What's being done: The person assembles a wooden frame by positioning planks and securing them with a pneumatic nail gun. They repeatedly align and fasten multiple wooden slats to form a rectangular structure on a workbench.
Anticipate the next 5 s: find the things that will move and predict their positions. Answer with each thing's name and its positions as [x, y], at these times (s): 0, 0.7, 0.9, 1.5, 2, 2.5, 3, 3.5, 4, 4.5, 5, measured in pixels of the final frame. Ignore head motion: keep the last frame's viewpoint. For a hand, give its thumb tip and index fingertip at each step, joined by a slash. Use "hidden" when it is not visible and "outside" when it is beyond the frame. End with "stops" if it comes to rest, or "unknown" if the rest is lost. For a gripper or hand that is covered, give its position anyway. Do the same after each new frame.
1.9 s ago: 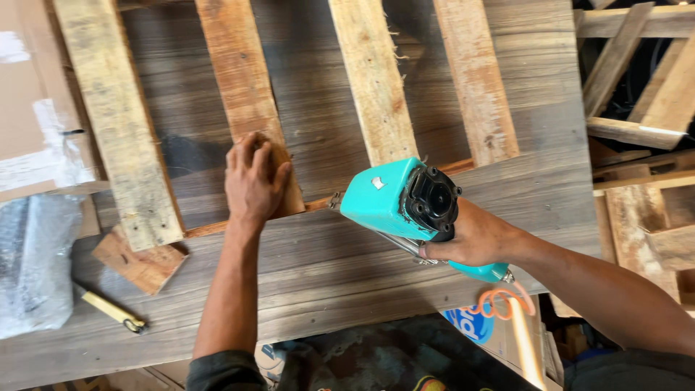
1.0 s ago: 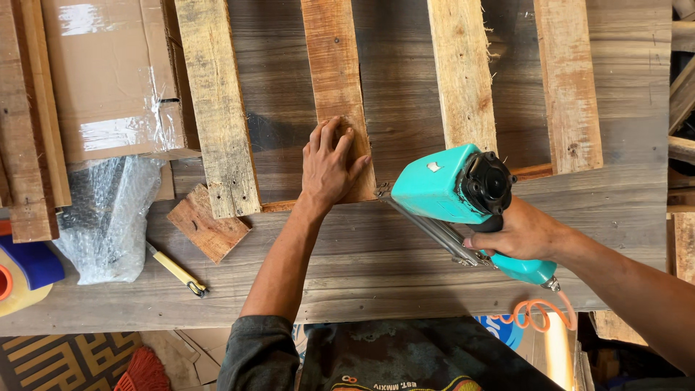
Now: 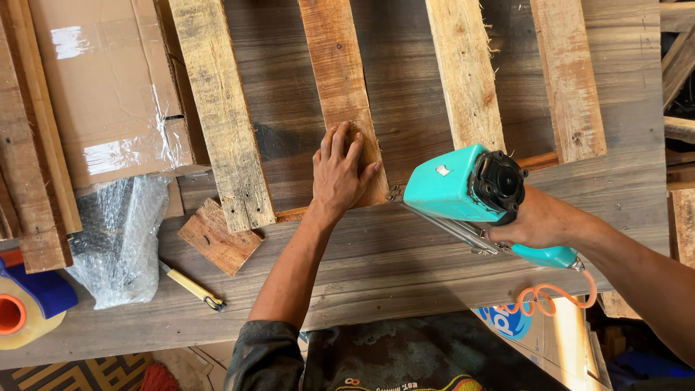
teal pneumatic nail gun: [481, 203] [480, 189] [485, 188] [484, 197] [485, 194] [468, 204] [432, 209] [434, 205] [445, 216] [450, 216] [465, 215]
left hand: [378, 163]/[360, 137] [376, 176]/[358, 137] [368, 184]/[354, 144] [367, 184]/[356, 150] [367, 187]/[356, 153] [348, 187]/[355, 151] [349, 190]/[354, 153] [349, 188]/[353, 152] [337, 183]/[354, 153] [339, 183]/[354, 152] [348, 187]/[353, 152]
right hand: [487, 236]/[493, 232] [497, 225]/[499, 219] [490, 230]/[504, 230] [490, 237]/[497, 237] [488, 233]/[505, 235] [472, 245]/[479, 244] [440, 234]/[452, 244] [440, 242]/[455, 252] [449, 245]/[457, 244] [455, 245]/[464, 243] [465, 244]/[473, 248]

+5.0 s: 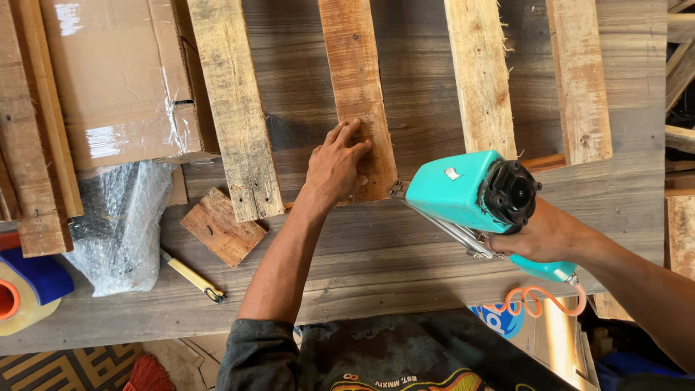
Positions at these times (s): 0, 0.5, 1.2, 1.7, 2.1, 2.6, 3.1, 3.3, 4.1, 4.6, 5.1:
teal pneumatic nail gun: [485, 211] [483, 208] [484, 212] [537, 205] [591, 204] [636, 199] [621, 217] [606, 216] stops
slatted wooden frame: [404, 65] [405, 66] [404, 69] [410, 57] [410, 57] [410, 57] [410, 57] [410, 57] [410, 57] [410, 64] [437, 37]
left hand: [363, 180]/[370, 144] [363, 181]/[370, 146] [360, 181]/[368, 147] [461, 204]/[441, 153] [598, 249]/[598, 205] [608, 206]/[588, 190] [602, 222]/[579, 217] [574, 222]/[554, 213] [353, 210]/[326, 179] [350, 206]/[333, 203] [416, 190]/[400, 190]
right hand: [483, 239]/[492, 244] [485, 242]/[492, 244] [481, 242]/[486, 238] [524, 240]/[530, 247] [574, 244]/[583, 215] [602, 216]/[632, 185] [572, 226]/[607, 196] [563, 224]/[594, 195] [412, 201]/[417, 172] [398, 197]/[407, 183] [452, 167]/[469, 141]

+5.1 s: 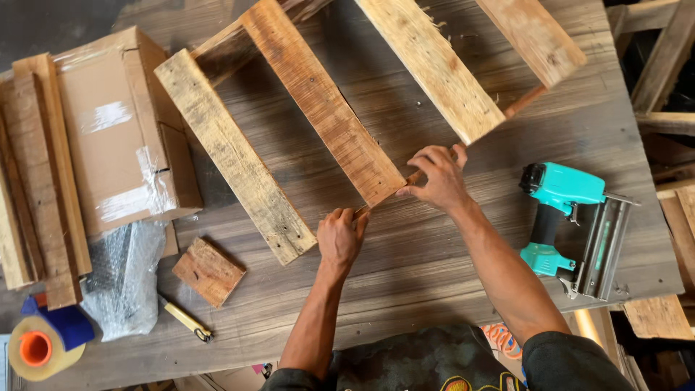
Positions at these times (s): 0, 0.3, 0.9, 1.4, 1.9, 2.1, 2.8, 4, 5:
slatted wooden frame: [364, 81] [368, 79] [382, 78] [364, 67] [345, 54] [322, 51] [342, 52] [336, 72] [315, 109]
left hand: [368, 217]/[354, 219] [352, 210]/[344, 195] [362, 208]/[343, 207] [306, 175]/[281, 179] [352, 185]/[330, 186] [371, 187]/[350, 179] [410, 202]/[388, 201] [367, 193]/[353, 184] [375, 217]/[357, 201]
right hand: [397, 191]/[410, 165] [369, 215]/[377, 183] [370, 218]/[388, 191] [372, 262]/[364, 215] [452, 213]/[424, 184] [466, 177]/[445, 152] [456, 181]/[468, 139] [471, 188]/[466, 173] [410, 212]/[413, 197]

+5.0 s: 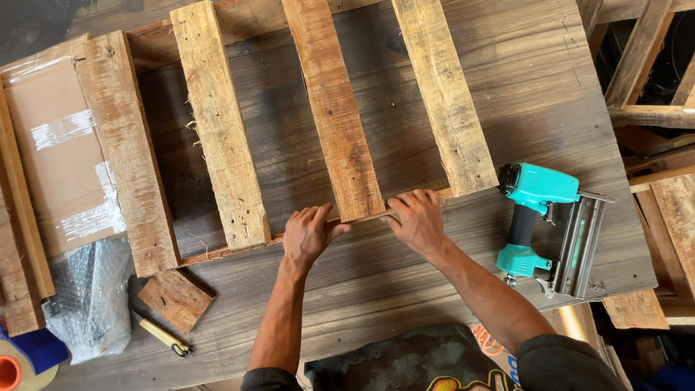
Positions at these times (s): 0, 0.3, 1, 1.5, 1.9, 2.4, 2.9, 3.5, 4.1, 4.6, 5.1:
teal pneumatic nail gun: [543, 225] [543, 225] [546, 223] [564, 224] [556, 253] [459, 223] [460, 200] [462, 198] [462, 206] [420, 216] [409, 212]
left hand: [348, 227]/[329, 212] [349, 224]/[334, 203] [506, 232]/[495, 219] [545, 248]/[526, 224] [523, 247]/[519, 170] [345, 185]/[324, 186] [347, 192]/[333, 195] [349, 194]/[338, 166] [349, 194]/[338, 167] [343, 200]/[340, 167] [343, 201]/[338, 167]
right hand: [386, 219]/[389, 204] [378, 219]/[386, 203] [497, 232]/[551, 215] [535, 250]/[569, 239] [557, 305]/[545, 296] [482, 264]/[493, 257] [469, 241]/[477, 234] [475, 238]/[488, 236] [467, 243]/[483, 250] [434, 254]/[442, 257] [424, 249]/[431, 254]

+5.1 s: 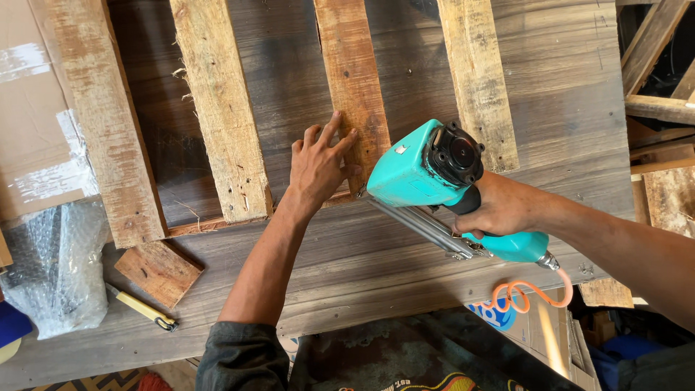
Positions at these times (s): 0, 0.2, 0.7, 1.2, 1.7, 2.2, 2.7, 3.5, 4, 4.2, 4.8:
teal pneumatic nail gun: [445, 190] [445, 187] [462, 197] [455, 197] [458, 195] [479, 199] [477, 200] [487, 199] [480, 209] [481, 210] [488, 204]
left hand: [358, 172]/[355, 133] [360, 171]/[355, 134] [359, 170]/[354, 133] [359, 170]/[354, 133] [357, 170]/[352, 134] [369, 173]/[354, 132] [370, 174]/[353, 133] [372, 172]/[353, 131] [342, 210]/[330, 200] [341, 211]/[329, 201] [336, 213]/[330, 198]
right hand: [454, 230]/[463, 236] [455, 229]/[464, 233] [469, 228]/[479, 234] [465, 238]/[474, 243] [464, 233]/[476, 238] [484, 240]/[497, 249] [478, 239]/[492, 245] [484, 235]/[493, 240] [476, 243]/[481, 242] [478, 241]/[484, 243] [480, 234]/[488, 238]

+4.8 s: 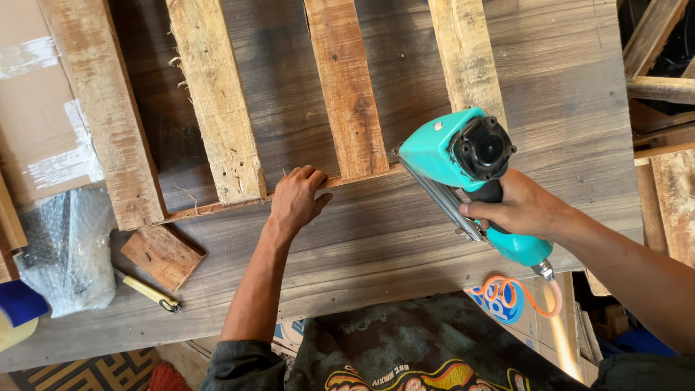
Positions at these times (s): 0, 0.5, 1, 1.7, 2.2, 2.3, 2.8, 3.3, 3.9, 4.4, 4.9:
teal pneumatic nail gun: [469, 179] [477, 179] [474, 188] [491, 164] [488, 176] [488, 175] [482, 191] [475, 202] [425, 187] [423, 170] [424, 169]
slatted wooden frame: [282, 72] [284, 74] [286, 82] [290, 81] [288, 75] [286, 72] [286, 71] [285, 70] [335, 61] stops
left hand: [329, 199]/[322, 184] [337, 195]/[319, 193] [341, 196]/[320, 193] [336, 195]/[326, 183] [335, 193]/[325, 181] [333, 195]/[326, 181] [337, 195]/[325, 181] [261, 205]/[219, 182] [327, 192]/[301, 189] [308, 183]/[300, 183] [302, 192]/[300, 180]
right hand: [462, 210]/[469, 213] [467, 206]/[484, 213] [464, 215]/[475, 223] [484, 191]/[493, 196] [480, 200]/[488, 204] [481, 201]/[490, 207] [474, 211]/[484, 222] [467, 229]/[487, 247] [421, 216]/[430, 228] [420, 200]/[423, 207] [422, 198]/[424, 202]

